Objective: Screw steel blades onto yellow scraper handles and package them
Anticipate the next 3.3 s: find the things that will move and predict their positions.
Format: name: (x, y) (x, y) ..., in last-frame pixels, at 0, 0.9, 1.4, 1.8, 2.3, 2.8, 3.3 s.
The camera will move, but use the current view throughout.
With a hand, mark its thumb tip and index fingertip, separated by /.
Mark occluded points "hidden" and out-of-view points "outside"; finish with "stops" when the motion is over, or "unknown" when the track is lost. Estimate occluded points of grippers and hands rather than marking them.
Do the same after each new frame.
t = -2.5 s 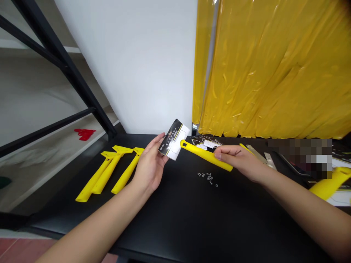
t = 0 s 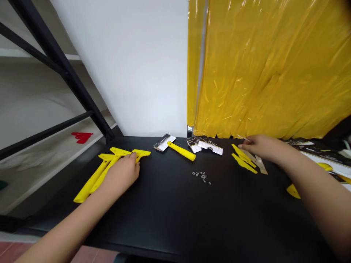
yellow scraper handle: (137, 156) (183, 178) (179, 170) (175, 177) (178, 186) (178, 186) (179, 188)
steel blade: hidden hidden (245, 152) (243, 151) (205, 167) (201, 166) (200, 166)
yellow clamp plate: (244, 164) (231, 161) (229, 170) (229, 170) hidden hidden hidden
small screwdriver: hidden (229, 153) (248, 147) (245, 146) (202, 153) (200, 154) (198, 155)
left hand: (138, 163)/(137, 157) (198, 164)/(194, 166) (189, 156)/(187, 158) (192, 158)/(189, 164) (201, 174)/(202, 176) (201, 172)/(202, 176) (200, 170)/(201, 177)
right hand: (240, 145)/(243, 145) (234, 162)/(239, 163) (246, 152)/(247, 149) (242, 151)/(243, 149) (200, 162)/(207, 169) (196, 160)/(204, 167) (195, 161)/(204, 168)

